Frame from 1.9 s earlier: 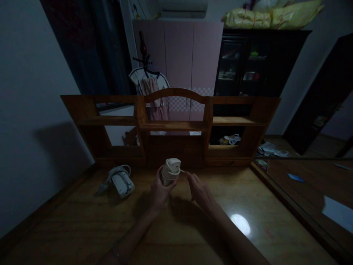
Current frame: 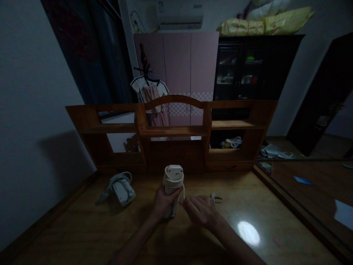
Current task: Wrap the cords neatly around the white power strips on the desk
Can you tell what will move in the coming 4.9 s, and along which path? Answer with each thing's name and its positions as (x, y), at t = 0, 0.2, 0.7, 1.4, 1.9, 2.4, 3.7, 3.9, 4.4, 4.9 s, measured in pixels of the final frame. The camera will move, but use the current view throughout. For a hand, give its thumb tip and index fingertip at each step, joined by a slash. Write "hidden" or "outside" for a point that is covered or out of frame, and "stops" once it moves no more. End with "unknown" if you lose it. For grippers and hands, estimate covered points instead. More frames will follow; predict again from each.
cream-white power strip with cord: (172, 189) (172, 193) (173, 195) (173, 194) (173, 183) (178, 191) (177, 200) (182, 203) (189, 208) (189, 208)
left hand: (181, 188)/(175, 181) (180, 186)/(174, 181) (179, 187)/(177, 184) (183, 194)/(180, 187) (177, 187)/(166, 170) (175, 198)/(178, 179) (180, 201)/(183, 200) (182, 202)/(188, 199) (185, 206)/(188, 203) (185, 206)/(186, 207)
right hand: (185, 205)/(188, 208) (186, 204)/(188, 207) (186, 201)/(189, 204) (188, 198)/(189, 197) (184, 198)/(186, 201) (182, 202)/(183, 203) (176, 204)/(176, 199) (186, 194)/(190, 195) (190, 190)/(189, 193) (189, 192)/(190, 195)

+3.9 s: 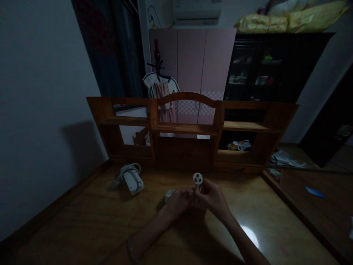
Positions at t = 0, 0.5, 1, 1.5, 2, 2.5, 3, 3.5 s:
cream-white power strip with cord: (190, 199) (196, 204) (196, 204) (197, 207) (197, 208) (197, 207) (187, 194) (196, 205)
left hand: (190, 198)/(195, 195) (193, 201)/(195, 199) (193, 202)/(193, 203) (195, 205)/(196, 203) (194, 207)/(197, 202) (196, 207)/(201, 199) (191, 188)/(190, 186) (197, 190)/(203, 198)
right hand: (196, 190)/(199, 191) (198, 186)/(197, 190) (198, 188)/(198, 192) (198, 192)/(196, 195) (198, 196)/(196, 195) (198, 195)/(198, 195) (203, 178)/(196, 180) (211, 212)/(206, 200)

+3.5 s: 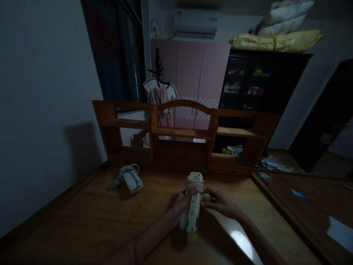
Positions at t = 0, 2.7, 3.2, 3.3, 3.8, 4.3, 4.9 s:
cream-white power strip with cord: (192, 201) (248, 191) stops
white power strip with blue sockets and gray cord: (131, 179) (131, 179) (131, 179) (134, 180) (139, 181) (188, 178) (190, 184)
left hand: (194, 187)/(199, 195) (236, 185)/(231, 190) (136, 169)/(125, 169) (137, 170)/(125, 170) (146, 177)/(138, 167) (184, 183)/(192, 173) (188, 192)/(193, 178)

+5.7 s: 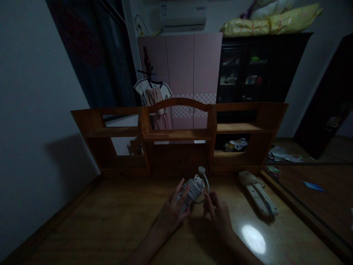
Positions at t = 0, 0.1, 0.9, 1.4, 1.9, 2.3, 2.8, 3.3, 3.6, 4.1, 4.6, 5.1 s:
white power strip with blue sockets and gray cord: (190, 194) (189, 193) (199, 203) (185, 190) (193, 198) (192, 198) (189, 196) (192, 199) (190, 197) (191, 195) (190, 193) (190, 192)
left hand: (186, 205)/(190, 187) (186, 204)/(189, 186) (191, 216)/(194, 196) (183, 202)/(179, 183) (190, 209)/(188, 190) (189, 212)/(185, 189) (189, 209)/(182, 185) (188, 212)/(183, 189) (187, 210)/(182, 188) (187, 212)/(183, 189) (188, 207)/(183, 186) (183, 208)/(182, 187)
right hand: (206, 198)/(206, 201) (207, 197)/(207, 200) (224, 184)/(224, 185) (223, 184)/(212, 186) (197, 218)/(193, 207) (200, 212)/(195, 204) (195, 212)/(191, 200) (205, 203)/(202, 195) (203, 204)/(200, 193) (202, 205)/(201, 192) (202, 201)/(201, 190) (201, 202)/(198, 195)

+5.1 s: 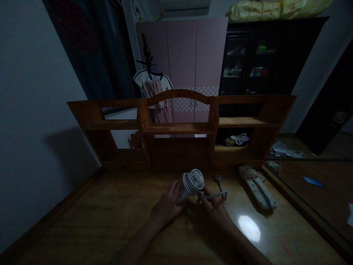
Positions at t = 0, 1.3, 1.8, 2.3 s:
white power strip with blue sockets and gray cord: (190, 185) (177, 179) (170, 187) (182, 196)
left hand: (183, 200)/(182, 180) (178, 188)/(172, 173) (172, 179)/(178, 180) (187, 196)/(187, 189)
right hand: (201, 195)/(198, 189) (221, 185)/(211, 178) (207, 189)/(200, 187) (197, 199)/(195, 193)

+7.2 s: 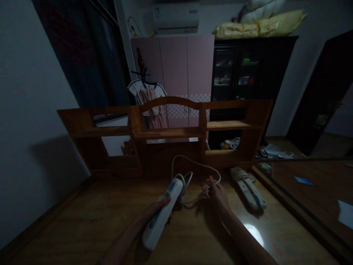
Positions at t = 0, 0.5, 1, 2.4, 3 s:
white power strip with blue sockets and gray cord: (164, 212) (162, 206) hidden (157, 209) (155, 209)
right hand: (212, 179)/(207, 182) (206, 185)/(208, 182) (198, 192)/(201, 174) (196, 198)/(191, 194) (195, 199)/(192, 184)

